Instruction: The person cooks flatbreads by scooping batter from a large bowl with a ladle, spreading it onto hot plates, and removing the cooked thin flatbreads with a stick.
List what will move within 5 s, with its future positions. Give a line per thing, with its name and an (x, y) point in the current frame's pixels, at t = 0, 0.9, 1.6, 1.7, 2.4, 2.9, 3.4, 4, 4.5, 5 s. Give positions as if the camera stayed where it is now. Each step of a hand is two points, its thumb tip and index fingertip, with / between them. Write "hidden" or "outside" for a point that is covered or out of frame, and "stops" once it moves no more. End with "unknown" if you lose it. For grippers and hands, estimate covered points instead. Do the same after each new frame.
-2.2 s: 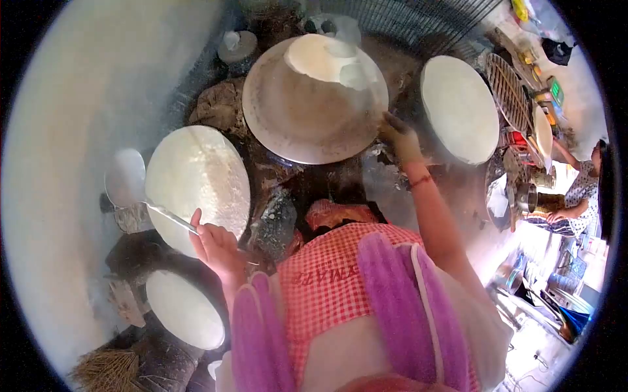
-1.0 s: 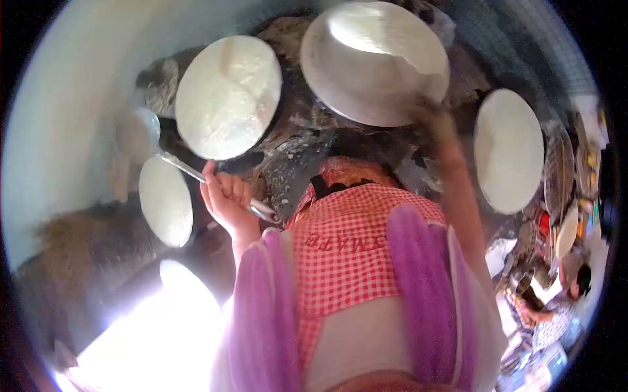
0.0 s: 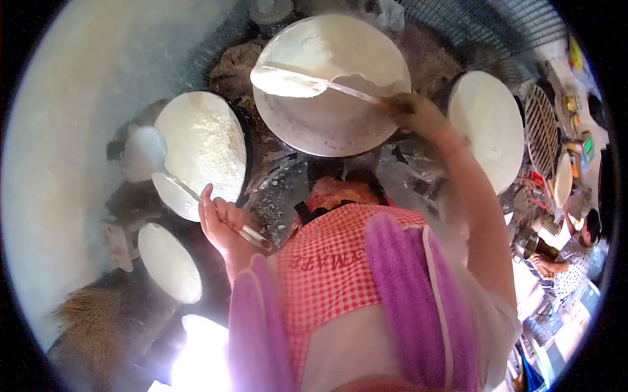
metal ladle: (169, 177) (277, 160) (168, 208) (164, 226) (168, 240) (239, 251) (280, 156) (314, 176) (256, 154) (263, 170)
flat wooden spreading stick: (329, 84) (338, 136) (287, 137) (316, 147) (387, 128) (393, 92) (373, 114) (343, 125) (316, 137) (400, 158)
left hand: (205, 199)/(212, 185) (284, 217)/(272, 196) (188, 239)/(192, 221) (187, 249)/(190, 234) (197, 258)/(198, 241) (264, 277)/(263, 257) (281, 200)/(287, 183) (325, 186)/(327, 193) (240, 181)/(271, 167) (232, 198)/(270, 190)
right hand: (395, 108)/(390, 96) (397, 178)/(398, 161) (296, 184)/(295, 181) (328, 195)/(328, 191) (397, 174)/(404, 175) (399, 144)/(397, 145) (390, 166)/(391, 148) (373, 183)/(375, 166) (349, 188)/(351, 169) (418, 224)/(424, 211)

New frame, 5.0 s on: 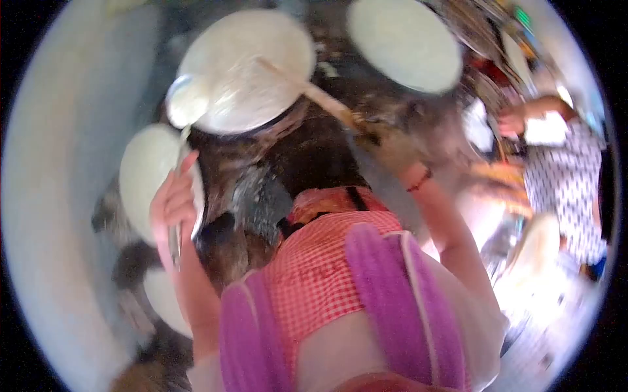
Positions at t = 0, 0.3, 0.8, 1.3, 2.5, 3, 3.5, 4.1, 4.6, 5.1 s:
metal ladle: (184, 139) (329, 27) (425, 42) (416, 36) (307, 340) (371, 342) (384, 342) (374, 346) (396, 332) (395, 310)
flat wooden spreading stick: (312, 92) (423, 77) (442, 59) (457, 35) (210, 290) (311, 362) (306, 367) (191, 385) outside outside
thin round flatbread: (232, 354) (232, 354) (232, 354) (232, 354) (232, 354) (232, 354) (261, 332) (201, 332) (212, 378) outside
left hand: (170, 171)/(195, 153) (298, 47)/(335, 48) (429, 49)/(429, 53) (410, 41)/(420, 45) (329, 340)/(319, 332) (387, 337)/(376, 334) (400, 337)/(389, 335) (391, 341)/(379, 339) (396, 328)/(397, 325) (392, 307)/(393, 304)
right hand: (362, 140)/(365, 129) (425, 132)/(426, 121) (453, 90)/(453, 82) (468, 81)/(466, 68) (268, 278)/(263, 274) (302, 342)/(292, 346) (300, 353)/(294, 356) (201, 366)/(201, 363) outside outside

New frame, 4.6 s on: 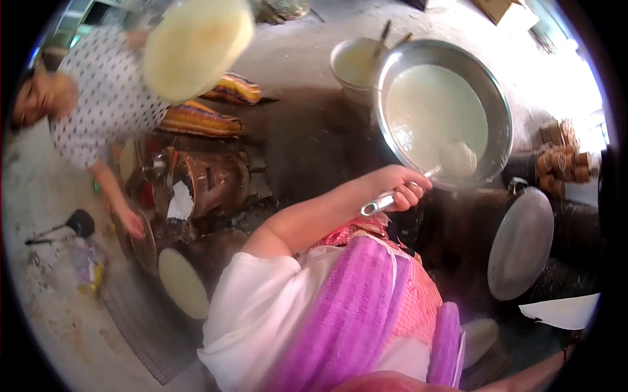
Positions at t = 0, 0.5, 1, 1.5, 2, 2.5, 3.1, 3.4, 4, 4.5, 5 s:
metal ladle: (432, 173) (405, 183) (420, 164) (440, 166) (464, 212) (472, 352) (346, 224) (305, 120) (312, 88) (283, 115) (270, 105)
flat wooden spreading stick: (585, 272) (583, 153) outside (496, 32) (483, 325) (417, 373) (299, 329) (363, 335) (405, 328) (439, 319) (440, 293)
thin round flatbread: (561, 312) (534, 93) outside outside outside outside outside hidden hidden hidden hidden
left hand: (425, 182)/(420, 184) (403, 193)/(398, 196) (416, 176)/(416, 178) (433, 175)/(436, 181) (446, 202)/(457, 222) (471, 341)/(462, 352) (320, 235)/(339, 230) (291, 131)/(306, 133) (309, 110)/(311, 113) (283, 136)/(293, 139) (269, 126)/(282, 128)

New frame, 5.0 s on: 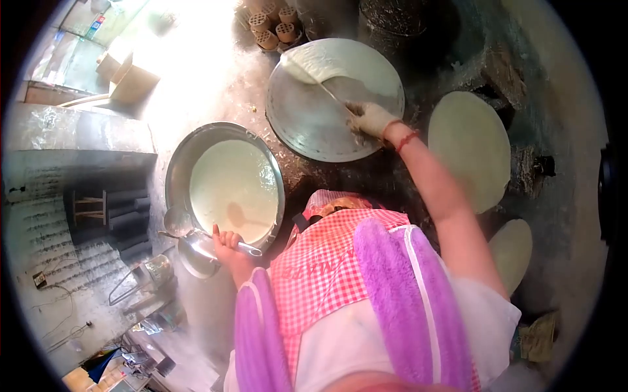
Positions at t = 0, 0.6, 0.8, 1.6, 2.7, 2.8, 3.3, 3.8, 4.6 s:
metal ladle: (198, 231) (207, 232) (204, 218) (265, 139) (193, 237) (192, 240) (200, 241) (219, 242) (206, 227)
flat wooden spreading stick: (320, 84) (353, 65) (317, 91) (325, 123) (331, 157) (344, 152) (381, 163) (386, 107) (341, 119)
left hand: (213, 234)/(216, 225) (215, 227)/(218, 219) (216, 220)/(219, 213) (267, 187)/(259, 165) (204, 249)/(211, 242) (202, 249)/(208, 241) (210, 248)/(217, 239) (233, 252)/(240, 240) (215, 231)/(220, 224)
right hand: (356, 123)/(350, 109) (387, 104)/(378, 89) (370, 114)/(360, 99) (364, 145)/(357, 138) (343, 201)/(338, 204) (358, 199)/(351, 205) (390, 209)/(390, 212) (393, 141)/(395, 138) (357, 170)/(361, 158)

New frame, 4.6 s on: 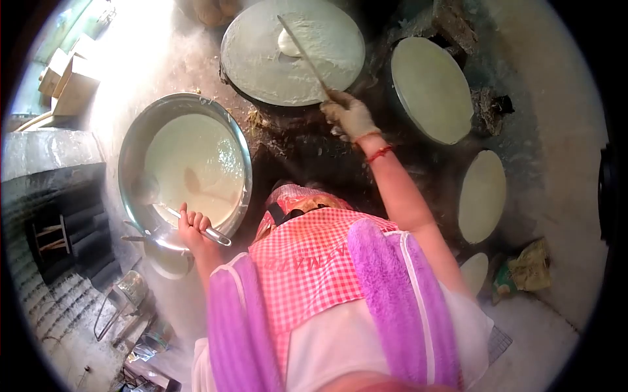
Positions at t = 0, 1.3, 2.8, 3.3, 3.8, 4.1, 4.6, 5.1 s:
metal ladle: (169, 209) (226, 95) (200, 119) (449, 165) (444, 143) (400, 98) (329, 70) (288, 104)
flat wooden spreading stick: (304, 57) (274, 99) (309, 133) (475, 219) (479, 174) (459, 197) (440, 130) (406, 49)
left hand: (180, 211)/(184, 201) (216, 125)/(241, 107) (185, 154)/(212, 142) (425, 173)/(441, 184) (429, 146)/(436, 156) (377, 106)/(393, 114) (297, 90)/(329, 96) (266, 148)/(295, 139)
right hand: (328, 105)/(329, 94) (319, 126)/(314, 111) (336, 184)/(337, 164) (448, 247)/(452, 240) (459, 212)/(466, 202) (441, 234)/(448, 226) (423, 149)/(424, 150) (417, 95)/(417, 86)

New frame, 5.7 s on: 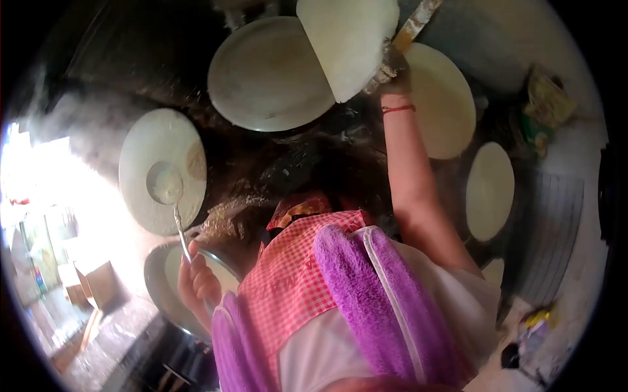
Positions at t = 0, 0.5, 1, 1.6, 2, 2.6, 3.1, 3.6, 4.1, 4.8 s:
metal ladle: (177, 216) (299, 183) (436, 262) (500, 299) (484, 296) (254, 325) (215, 312) (226, 295) (189, 377) (198, 359)
flat wooden spreading stick: (416, 24) hidden hidden (465, 357) (445, 351) (338, 300) (226, 303) (236, 295) (198, 354) (250, 300)
thin round flatbread: (347, 41) (489, 180) (491, 278) (480, 332) (480, 332) (480, 332) hidden hidden hidden hidden
left hand: (183, 259)/(196, 242) (265, 204)/(290, 214) unknown
right hand: (391, 49)/(380, 44) (536, 213)/(540, 205) unknown

